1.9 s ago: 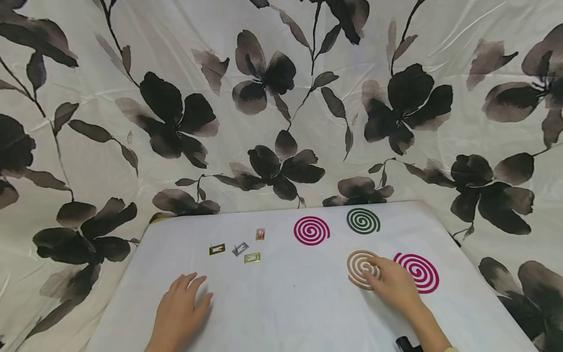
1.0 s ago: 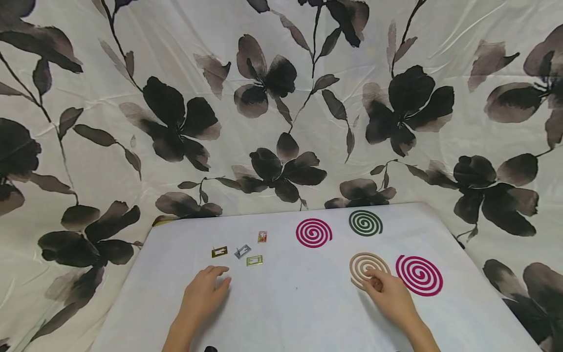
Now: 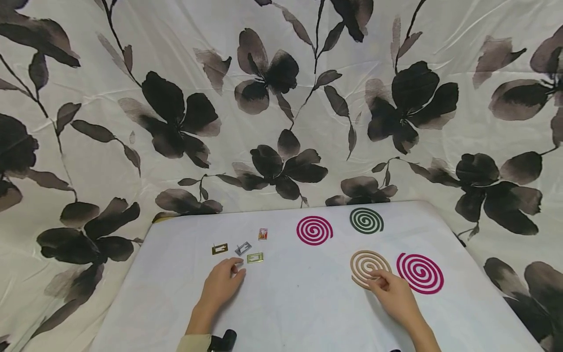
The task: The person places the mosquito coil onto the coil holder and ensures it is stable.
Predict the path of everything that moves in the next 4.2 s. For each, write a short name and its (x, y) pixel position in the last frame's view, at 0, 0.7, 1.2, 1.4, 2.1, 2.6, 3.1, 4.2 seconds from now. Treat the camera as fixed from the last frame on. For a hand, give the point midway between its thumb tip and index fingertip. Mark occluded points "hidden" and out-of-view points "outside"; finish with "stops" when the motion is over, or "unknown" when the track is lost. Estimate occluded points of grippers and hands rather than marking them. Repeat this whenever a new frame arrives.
pale gold metal coil holder: (255, 257) (255, 257) (255, 257) (255, 257) (257, 260) (257, 266) (257, 271) (263, 270)
left hand: (237, 264) (241, 259) (242, 257) (243, 258) (245, 264) (244, 272) (246, 276) (255, 277)

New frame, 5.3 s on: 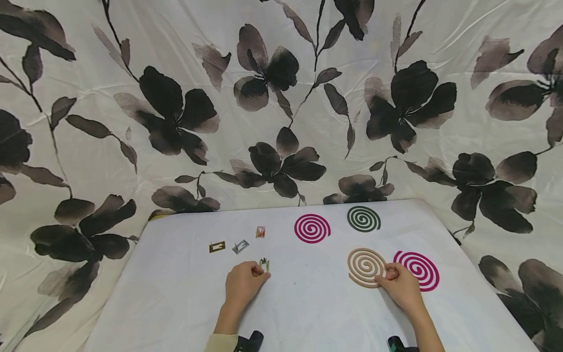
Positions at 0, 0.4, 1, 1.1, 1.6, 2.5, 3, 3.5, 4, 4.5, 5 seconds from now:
left hand: (258, 273) (258, 272) (259, 272) (259, 271) (258, 270) (263, 267) (275, 265) (288, 266) (300, 264) (308, 262) (318, 263)
right hand: (372, 271) (372, 269) (370, 267) (370, 267) (369, 268) (367, 262) stops

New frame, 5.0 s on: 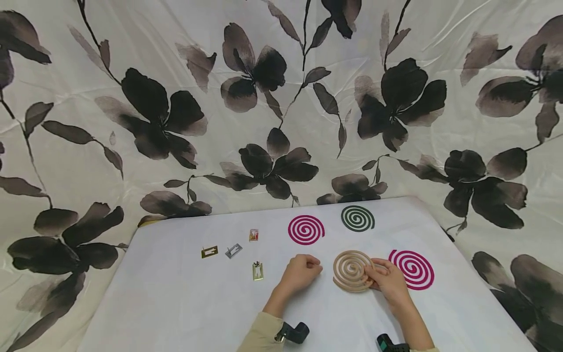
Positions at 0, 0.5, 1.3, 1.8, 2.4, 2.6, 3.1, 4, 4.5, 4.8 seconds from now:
tan mosquito coil: (354, 271) (353, 271) (353, 272) (352, 271) (349, 270) (347, 270) (339, 270) (320, 271) (309, 274) (305, 276)
left hand: (312, 265) (319, 266) (325, 262) (328, 262) (328, 257) (327, 256) (321, 257) (303, 263) (292, 265) (289, 267)
right hand: (358, 261) (359, 262) (358, 262) (358, 263) (353, 262) (351, 262) (344, 260) (322, 262) (312, 264) (305, 265)

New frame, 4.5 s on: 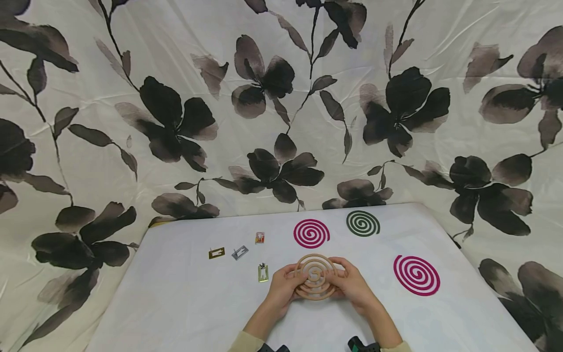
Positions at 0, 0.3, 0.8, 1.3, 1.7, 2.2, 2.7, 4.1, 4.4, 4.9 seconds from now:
tan mosquito coil: (314, 277) (310, 278) (301, 282) (295, 285) (288, 285) (281, 284) (274, 280) (264, 272) (263, 270) (261, 266)
left hand: (298, 267) (294, 269) (288, 272) (280, 272) (275, 272) (266, 271) (260, 270) (251, 262) (249, 261) (249, 258)
right hand: (317, 266) (310, 267) (300, 268) (292, 273) (285, 274) (277, 273) (270, 270) (260, 261) (259, 259) (257, 256)

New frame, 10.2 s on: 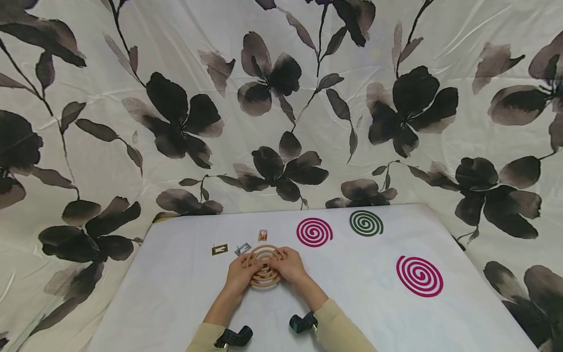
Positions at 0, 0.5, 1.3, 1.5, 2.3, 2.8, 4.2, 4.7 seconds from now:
left hand: (253, 257) (254, 257) (254, 260) (255, 260) (254, 261) (252, 262) (223, 267) (211, 270)
right hand: (262, 257) (263, 258) (264, 261) (264, 261) (267, 259) (274, 259) (311, 254) (329, 253)

